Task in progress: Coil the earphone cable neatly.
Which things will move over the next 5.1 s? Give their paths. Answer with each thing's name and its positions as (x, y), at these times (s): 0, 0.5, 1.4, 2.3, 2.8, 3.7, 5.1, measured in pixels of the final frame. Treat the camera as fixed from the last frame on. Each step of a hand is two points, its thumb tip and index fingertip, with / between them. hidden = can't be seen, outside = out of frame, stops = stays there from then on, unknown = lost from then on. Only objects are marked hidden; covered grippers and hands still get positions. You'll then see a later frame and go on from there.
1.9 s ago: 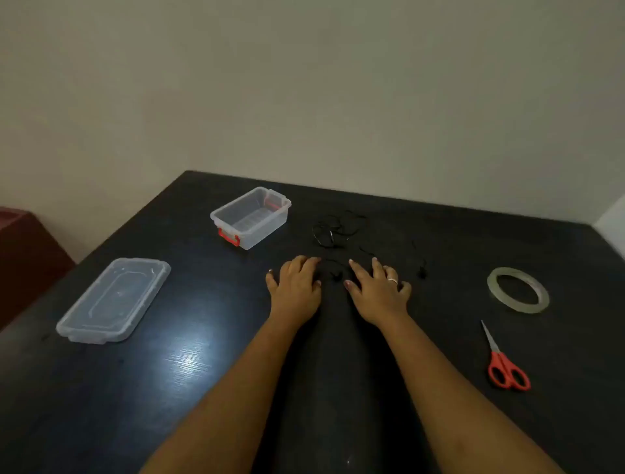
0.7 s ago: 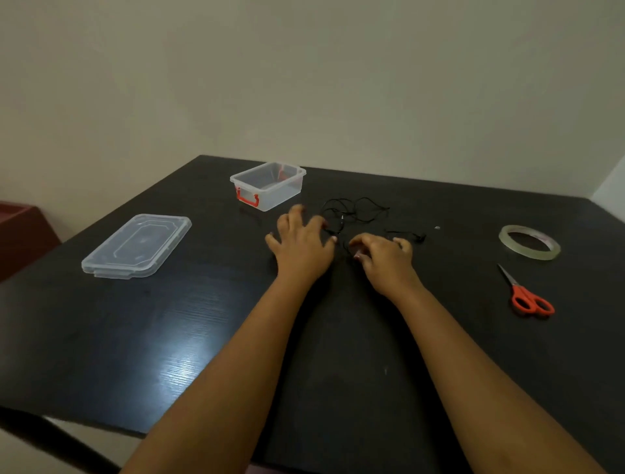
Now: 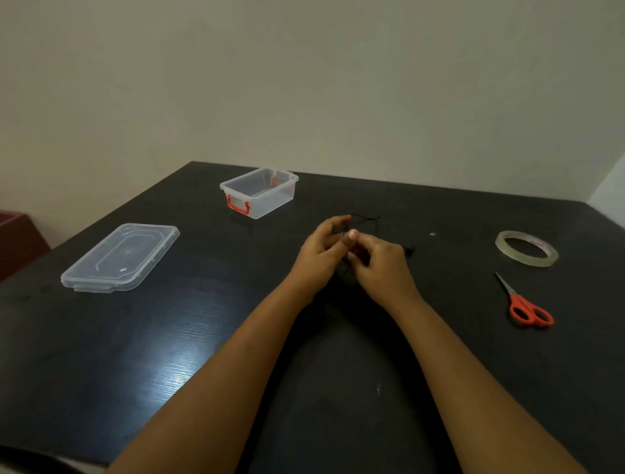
black wired earphones: (355, 239) (325, 242) (348, 243) (359, 260) (353, 263) (352, 273) (271, 248)
left hand: (353, 236)/(351, 219) (293, 209)/(302, 198) (298, 223)/(317, 218) (327, 232)/(316, 213) (327, 232)/(324, 239) (363, 212)/(368, 210) (249, 163)/(258, 186)
right hand: (347, 248)/(340, 242) (375, 235)/(372, 236) (381, 221)/(370, 226) (384, 224)/(380, 228) (379, 223)/(371, 222) (356, 232)/(349, 225) (433, 211)/(442, 228)

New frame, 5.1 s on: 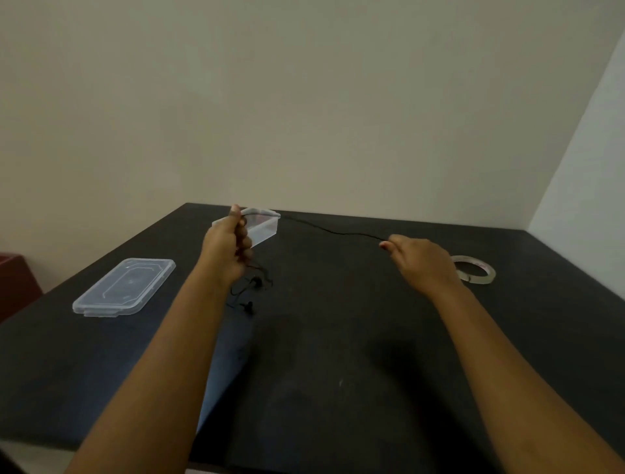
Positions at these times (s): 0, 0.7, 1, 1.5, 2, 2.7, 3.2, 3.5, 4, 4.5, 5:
black wired earphones: (256, 274) (335, 230) (304, 229) (323, 275) (275, 269) (365, 255) (339, 287) (321, 231) (344, 288) (319, 244) (340, 274)
left hand: (239, 207)/(246, 224) (322, 211)/(317, 231) (279, 210)/(282, 219) (280, 251)/(255, 239) (357, 230)/(352, 248) (331, 232)/(348, 203) (343, 240)/(355, 249) (316, 200)/(333, 193) (335, 262)/(355, 270) (300, 194)/(312, 178) (341, 256)/(362, 249)
right hand: (383, 240)/(393, 253) (367, 249)/(368, 260) (382, 257)/(393, 265) (391, 240)/(390, 257) (372, 231)/(372, 247) (376, 241)/(371, 238) (365, 234)/(363, 227) (333, 258)/(326, 268) (342, 253)/(344, 254) (329, 267)/(328, 288) (354, 217)/(348, 224)

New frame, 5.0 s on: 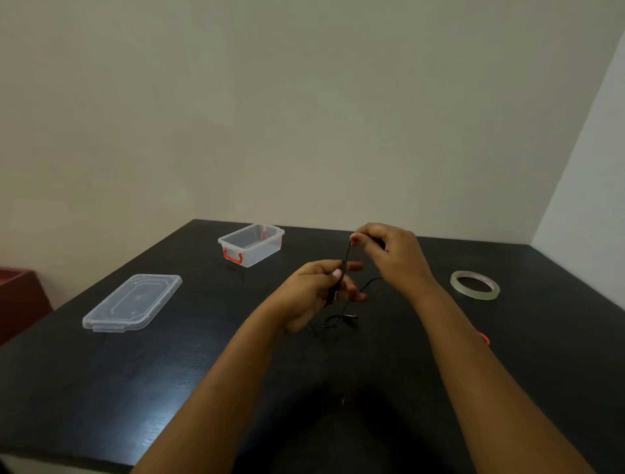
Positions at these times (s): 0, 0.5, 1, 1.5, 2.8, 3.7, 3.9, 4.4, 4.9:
black wired earphones: (339, 289) (311, 269) (338, 281) (308, 282) (338, 286) (328, 282) (344, 289) (356, 291) (351, 316)
left hand: (340, 271)/(361, 265) (304, 229)/(310, 215) (339, 247)/(363, 255) (309, 240)/(318, 245) (340, 253)/(355, 285) (329, 242)/(347, 257) (342, 247)/(375, 269) (348, 260)/(353, 279) (342, 290)/(348, 299)
right hand: (352, 233)/(347, 240) (315, 295)/(314, 312) (352, 232)/(350, 243) (321, 296)/(320, 309) (358, 246)/(357, 255) (338, 290)/(328, 287) (348, 265)/(337, 263) (348, 255)/(340, 261) (350, 289)/(344, 285)

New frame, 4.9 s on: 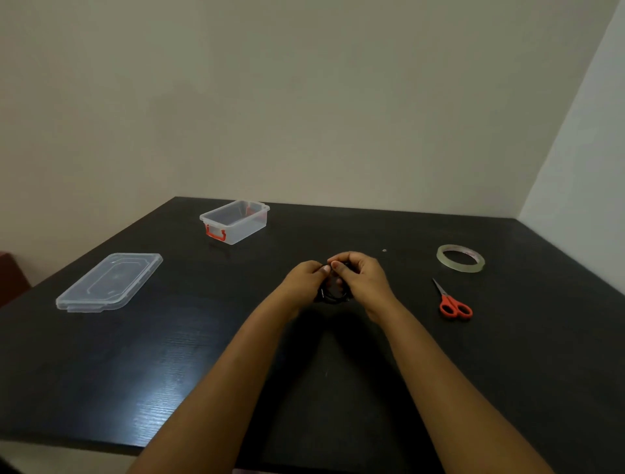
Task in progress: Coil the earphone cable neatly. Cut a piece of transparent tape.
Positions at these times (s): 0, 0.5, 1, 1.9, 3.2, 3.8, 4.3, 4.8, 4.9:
roll of transparent tape: (460, 258) (460, 258) (460, 258) (457, 261) (319, 245) (332, 265) (347, 246) (350, 269) (350, 265)
left hand: (327, 266)/(333, 274) (325, 279)/(322, 276) (316, 265)/(318, 264) (387, 258)/(395, 263) (308, 247)/(312, 248) (319, 253)/(325, 235) (330, 242)/(334, 238) (340, 260)/(349, 243) (342, 257)/(350, 237)
right hand: (336, 264)/(329, 260) (333, 282)/(330, 277) (343, 272)/(335, 266) (455, 269)/(448, 267) (339, 254)/(321, 251) (348, 256)/(339, 270) (372, 246)/(357, 254) (366, 258)/(355, 269) (366, 257)/(358, 269)

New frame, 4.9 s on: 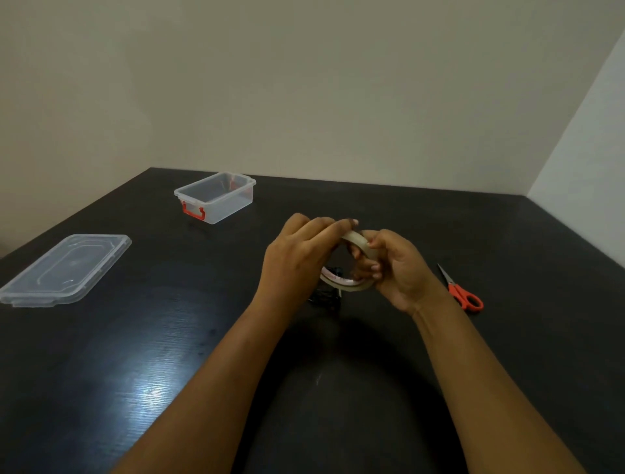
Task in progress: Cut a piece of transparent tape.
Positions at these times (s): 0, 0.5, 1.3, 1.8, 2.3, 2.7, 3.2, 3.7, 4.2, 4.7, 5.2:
roll of transparent tape: (349, 260) (348, 260) (335, 252) (346, 220) (340, 222) (332, 215) (326, 226) (332, 229) (327, 231) (319, 228) (296, 219)
left hand: (337, 242)/(347, 219) (333, 243)/(336, 224) (316, 233)/(317, 215) (377, 253)/(363, 202) (365, 251)/(360, 201) (358, 239)/(355, 193) (347, 248)/(350, 201) (353, 250)/(353, 200) (348, 249)/(354, 208) (348, 249)/(347, 202) (330, 232)/(338, 226)
right hand: (367, 244)/(356, 258) (346, 236)/(356, 264) (352, 246)/(340, 259) (363, 232)/(339, 222) (355, 245)/(344, 237) (349, 216)/(345, 203) (357, 222)/(353, 217) (357, 226)/(359, 228) (354, 233)/(354, 235) (356, 229)/(351, 221) (346, 234)/(341, 233)

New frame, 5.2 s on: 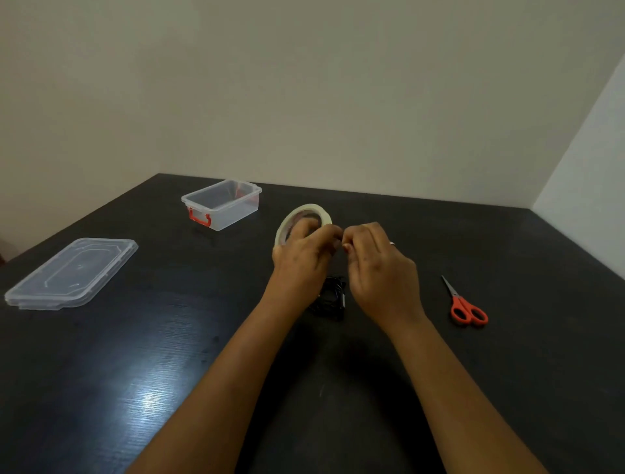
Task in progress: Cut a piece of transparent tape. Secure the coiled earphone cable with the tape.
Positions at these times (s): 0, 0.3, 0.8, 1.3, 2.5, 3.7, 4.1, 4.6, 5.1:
roll of transparent tape: (303, 229) (333, 240) (387, 260) (413, 281) (414, 302) (409, 298) (407, 305) (429, 292) (497, 247)
red-handled scissors: (463, 306) (463, 306) (463, 306) (467, 319) (466, 290) (497, 289) (469, 301) (467, 303) (464, 304)
cut piece of transparent tape: hidden hidden hidden hidden hidden (418, 233) (430, 234) (439, 223) (459, 235)
left hand: (335, 242)/(343, 236) (348, 241)/(351, 241) (388, 213)/(410, 216) (417, 235)/(441, 233) (433, 238)/(462, 240) (435, 241)/(446, 209) (446, 273)/(448, 209) (457, 239)/(448, 192) (451, 210)/(453, 204)
right hand: (352, 244)/(347, 242) (363, 236)/(360, 233) (466, 296)/(463, 287) (462, 317)/(469, 310) (453, 306)/(448, 282) (489, 307)/(480, 296) (463, 311)/(479, 302) (446, 255)/(431, 262) (487, 261)/(490, 238)

